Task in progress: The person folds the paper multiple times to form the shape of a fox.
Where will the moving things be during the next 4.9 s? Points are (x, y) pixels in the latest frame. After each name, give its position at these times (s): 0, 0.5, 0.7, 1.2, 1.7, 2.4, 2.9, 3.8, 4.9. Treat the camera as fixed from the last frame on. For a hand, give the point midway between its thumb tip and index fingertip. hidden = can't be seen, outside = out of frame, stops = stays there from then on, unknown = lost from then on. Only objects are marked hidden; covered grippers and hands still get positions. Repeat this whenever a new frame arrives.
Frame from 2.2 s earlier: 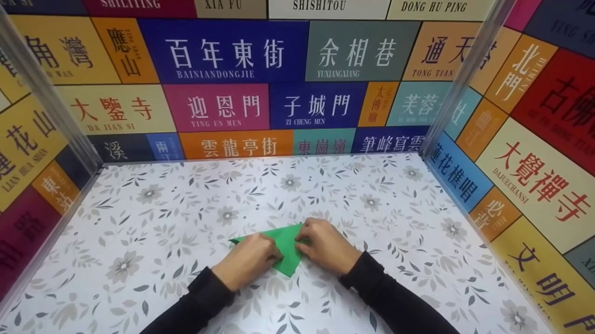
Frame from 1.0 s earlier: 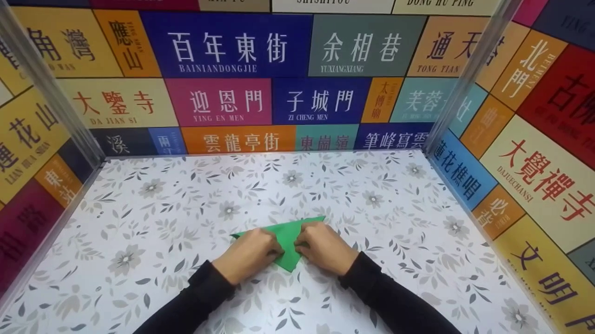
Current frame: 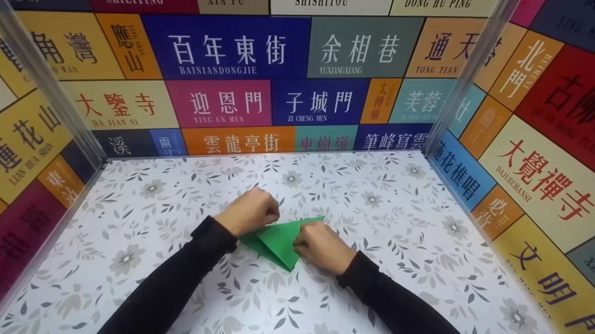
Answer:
left hand: (283, 214) (289, 211) (288, 213) (285, 215) (284, 216) (284, 217) (282, 217) (275, 219) (270, 220)

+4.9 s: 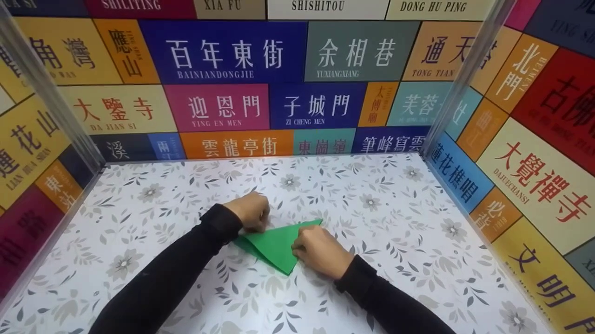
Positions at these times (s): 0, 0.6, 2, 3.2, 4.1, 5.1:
left hand: (268, 224) (262, 226) (242, 230) (233, 232) (259, 230) (279, 235)

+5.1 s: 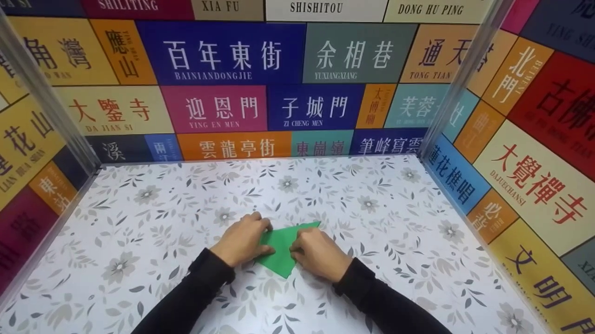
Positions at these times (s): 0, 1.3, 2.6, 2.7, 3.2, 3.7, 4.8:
green origami paper: (279, 248) (279, 248) (281, 221) (281, 223) (284, 229) (286, 229) (283, 233)
left hand: (278, 237) (275, 230) (279, 214) (280, 215) (286, 219) stops
right hand: (298, 250) (298, 249) (298, 210) (298, 211) (297, 218) stops

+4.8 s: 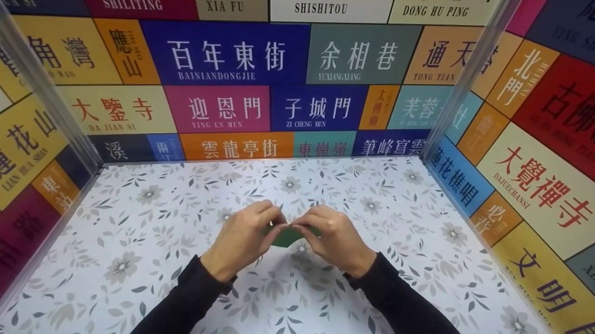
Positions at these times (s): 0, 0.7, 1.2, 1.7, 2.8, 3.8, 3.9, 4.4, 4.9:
green origami paper: (286, 235) (279, 225) (280, 225) (280, 225) (252, 204) (275, 222) (279, 225) (285, 231) (287, 232)
left hand: (290, 221) (279, 213) (279, 213) (277, 212) (247, 195) (274, 211) (278, 214) (287, 219) (289, 221)
right hand: (300, 223) (311, 213) (310, 214) (312, 214) (335, 197) (314, 202) (311, 205) (302, 217) (303, 219)

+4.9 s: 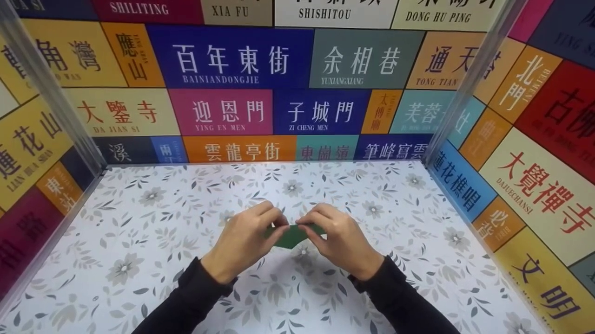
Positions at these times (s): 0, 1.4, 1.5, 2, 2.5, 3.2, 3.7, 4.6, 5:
green origami paper: (290, 236) (294, 236) (294, 237) (296, 235) (300, 230) (312, 219) (319, 212) (311, 223) (306, 233)
left hand: (292, 224) (295, 226) (294, 225) (292, 225) (286, 219) (270, 209) (254, 199) (269, 204) (279, 213)
right hand: (305, 223) (309, 225) (309, 225) (310, 223) (315, 218) (329, 208) (340, 201) (329, 210) (322, 217)

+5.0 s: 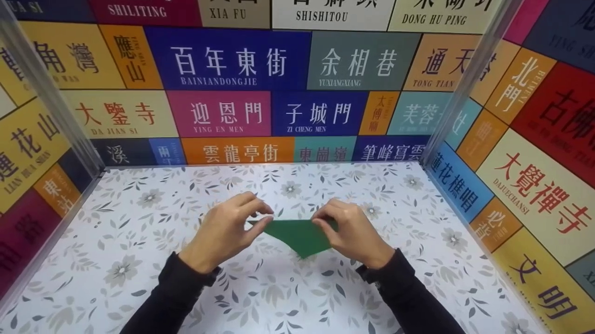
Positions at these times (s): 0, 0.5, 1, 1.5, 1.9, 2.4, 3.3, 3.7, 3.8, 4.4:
green origami paper: (303, 234) (296, 250) (295, 254) (289, 248) stops
left hand: (277, 214) (283, 227) (284, 229) (277, 224) (273, 227) (266, 229) (281, 250) stops
right hand: (319, 218) (311, 226) (309, 228) (313, 223) (319, 223) (324, 225) (324, 224) (320, 226) (318, 228) (303, 255)

